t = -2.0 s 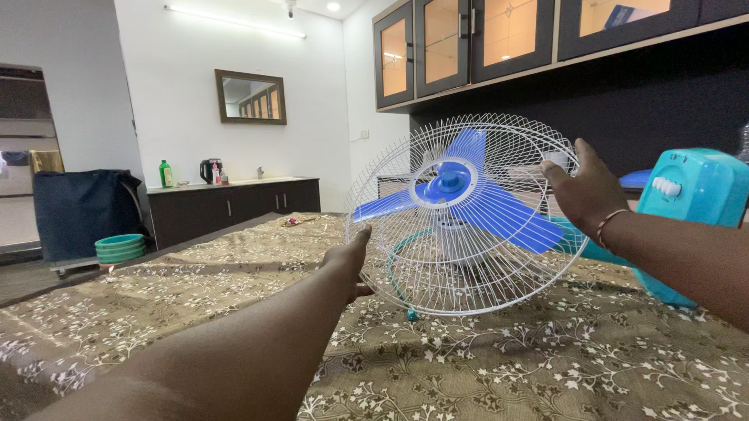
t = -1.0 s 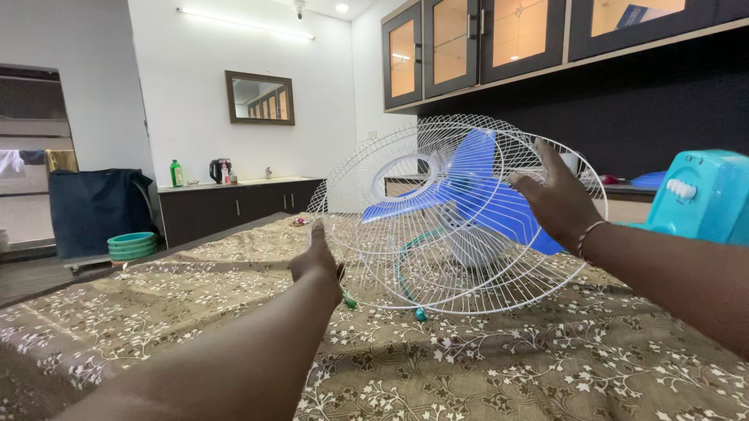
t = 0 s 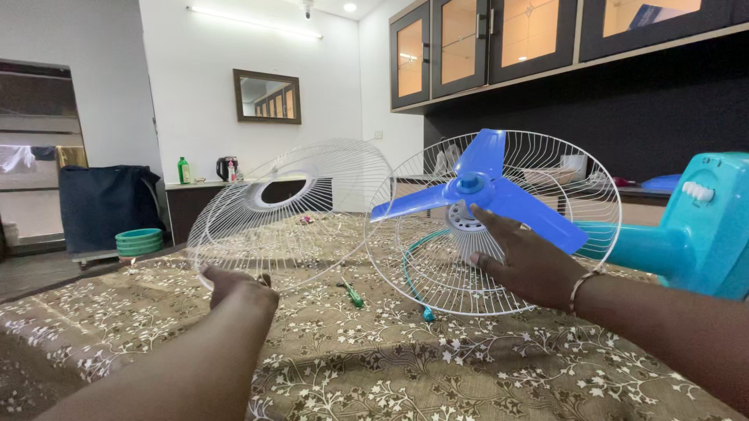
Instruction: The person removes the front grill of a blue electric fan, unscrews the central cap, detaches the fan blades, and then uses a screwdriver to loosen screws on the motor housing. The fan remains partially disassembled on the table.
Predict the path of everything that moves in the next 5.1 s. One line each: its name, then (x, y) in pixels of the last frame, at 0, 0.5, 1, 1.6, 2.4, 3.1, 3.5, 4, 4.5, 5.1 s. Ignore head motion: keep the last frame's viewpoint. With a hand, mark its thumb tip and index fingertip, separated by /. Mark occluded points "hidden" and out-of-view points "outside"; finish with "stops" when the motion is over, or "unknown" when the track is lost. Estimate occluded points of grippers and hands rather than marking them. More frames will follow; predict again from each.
white wire front grill: (290, 215) (259, 260) (271, 258) (281, 255) (276, 251) stops
left hand: (205, 264)/(235, 281) (186, 279)/(214, 297) (210, 269)/(228, 293) (249, 259)/(234, 291) (470, 276)/(459, 221) (442, 285)/(435, 230) (425, 272)/(424, 216) (430, 207)/(413, 194) (408, 223)/(387, 228) (406, 224)/(389, 230)
right hand: (473, 257)/(474, 204) (483, 289)/(470, 233) (491, 294)/(477, 243) (490, 293)/(475, 240) (522, 262)/(499, 209) (520, 260)/(508, 210) (517, 251)/(512, 204) (503, 227)/(499, 189) (524, 224)/(525, 184) (537, 219)/(539, 187)

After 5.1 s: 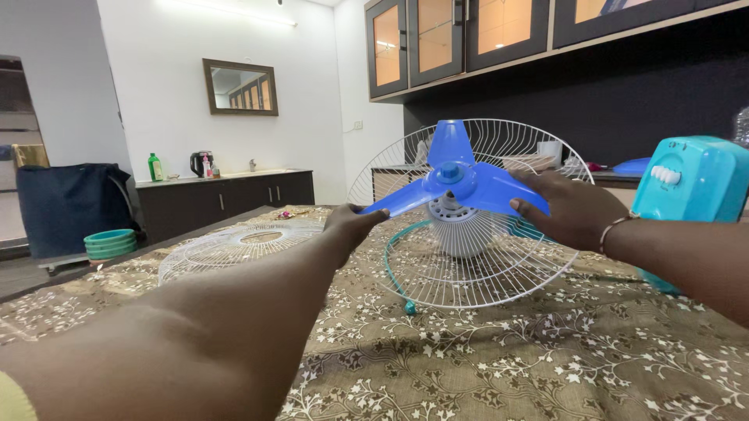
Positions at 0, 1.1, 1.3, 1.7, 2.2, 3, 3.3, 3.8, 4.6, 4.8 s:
blue three-blade fan propeller: (453, 184) (481, 192) (481, 186) (489, 195) (487, 195) (485, 194) stops
blue central cap: (448, 172) (448, 172) (481, 179) stops
left hand: (385, 215)/(369, 221) (386, 200)/(388, 184) (471, 191)/(453, 159) (492, 210)/(475, 159) (495, 223)/(479, 167) (489, 223)/(476, 169) (490, 225)/(476, 169) (492, 225)/(471, 157) stops
right hand: (516, 205)/(517, 173) (526, 202)/(526, 172) (482, 188)/(495, 169) (480, 195)/(501, 167) (478, 182)/(499, 183) (470, 188)/(488, 174) (468, 184)/(496, 181) (472, 178)/(495, 183) (468, 195)/(497, 177) (484, 192)/(471, 164)

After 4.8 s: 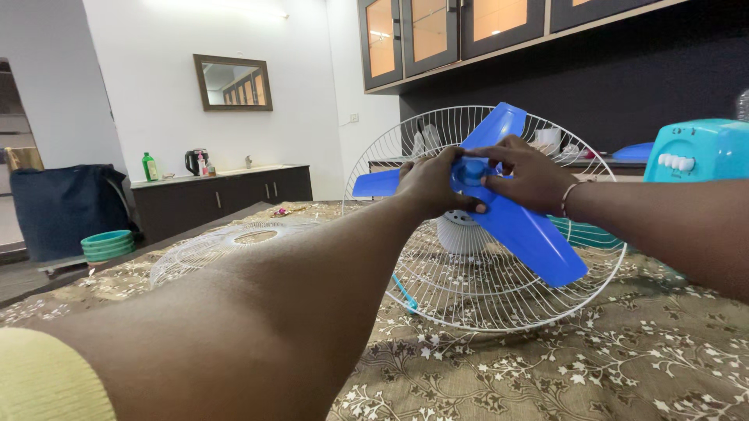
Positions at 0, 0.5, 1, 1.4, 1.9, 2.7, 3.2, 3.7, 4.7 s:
left hand: (486, 216)/(463, 152) (482, 208)/(461, 149) (483, 210)/(461, 151) (483, 211)/(461, 150) (484, 209)/(461, 151) (484, 211)/(461, 151) (485, 213)/(461, 151) (485, 213)/(461, 152) (481, 195)/(474, 139)
right hand: (480, 185)/(466, 156) (474, 197)/(484, 162) (473, 197)/(484, 158) (470, 196)/(491, 168) (473, 195)/(492, 169) (473, 195)/(490, 165) (473, 196)/(483, 161) (475, 197)/(490, 163) (472, 186)/(490, 164)

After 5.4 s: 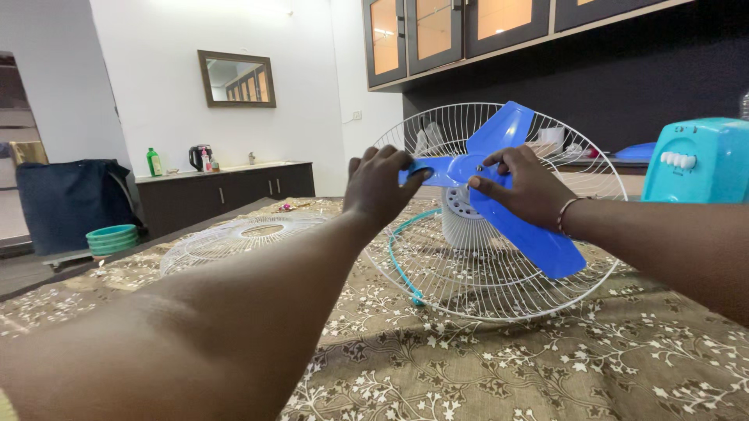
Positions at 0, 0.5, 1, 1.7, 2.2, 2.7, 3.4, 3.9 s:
blue central cap: (408, 174) (345, 264) (337, 278) stops
left hand: (429, 172)/(410, 170) (346, 265)/(334, 271) (320, 219)/(313, 220) (459, 162)/(435, 150) (478, 173)/(447, 155) (473, 177)/(447, 160) (477, 176)/(447, 159) (475, 173)/(447, 150)
right hand: (473, 185)/(490, 166) (472, 194)/(489, 166) (473, 195)/(487, 167) (478, 163)/(482, 184) (479, 166)/(480, 193) (483, 168)/(490, 189) (481, 167)/(482, 185) (480, 164)/(480, 183)

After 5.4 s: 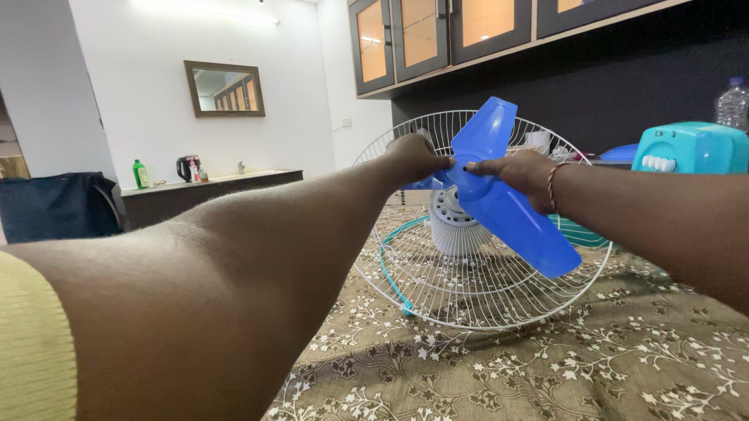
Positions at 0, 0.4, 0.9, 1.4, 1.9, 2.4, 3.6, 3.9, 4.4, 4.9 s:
blue three-blade fan propeller: (470, 170) (464, 171) (467, 166) (447, 141) (335, 157) (262, 217) (323, 259) stops
left hand: (452, 166)/(426, 163) (451, 158)/(432, 167) (463, 164)/(435, 170) (444, 137)/(431, 149) (328, 153)/(323, 178) (275, 206)/(274, 226) (304, 234)/(286, 256) (329, 168)/(318, 173) (464, 200)/(465, 177) (455, 211)/(467, 189)
right hand: (470, 168)/(476, 181) (485, 165)/(488, 174) (480, 164)/(496, 161) (477, 144)/(493, 130) (466, 161)/(484, 124) (465, 202)/(481, 168) (479, 228)/(488, 191) (468, 216)/(479, 180) (455, 215)/(471, 185) (455, 219)/(476, 195)

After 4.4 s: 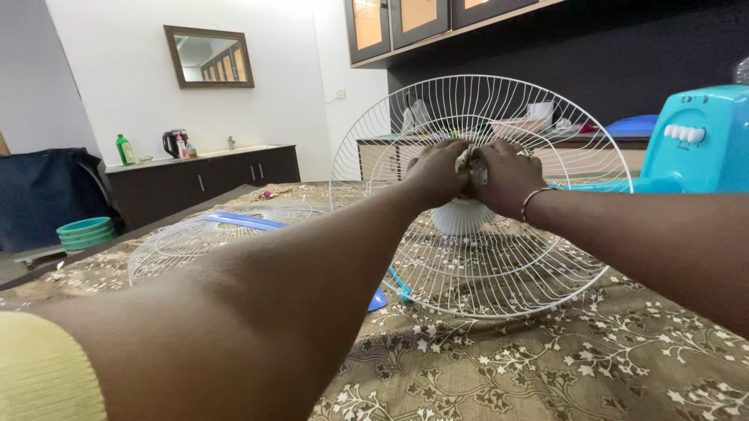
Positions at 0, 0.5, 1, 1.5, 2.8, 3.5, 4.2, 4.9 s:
left hand: (469, 174)/(470, 149) (458, 186)/(471, 162) (455, 190)/(461, 166) (453, 191)/(461, 164) (469, 201)/(446, 168) (456, 196)/(443, 178) (459, 185)/(454, 169) (458, 197)/(446, 189)
right hand: (458, 189)/(476, 158) (458, 193)/(480, 169) (463, 190)/(481, 162) (465, 196)/(481, 163) (472, 192)/(488, 164) (484, 187)/(481, 161) (483, 188)/(485, 167) (493, 175)/(485, 162)

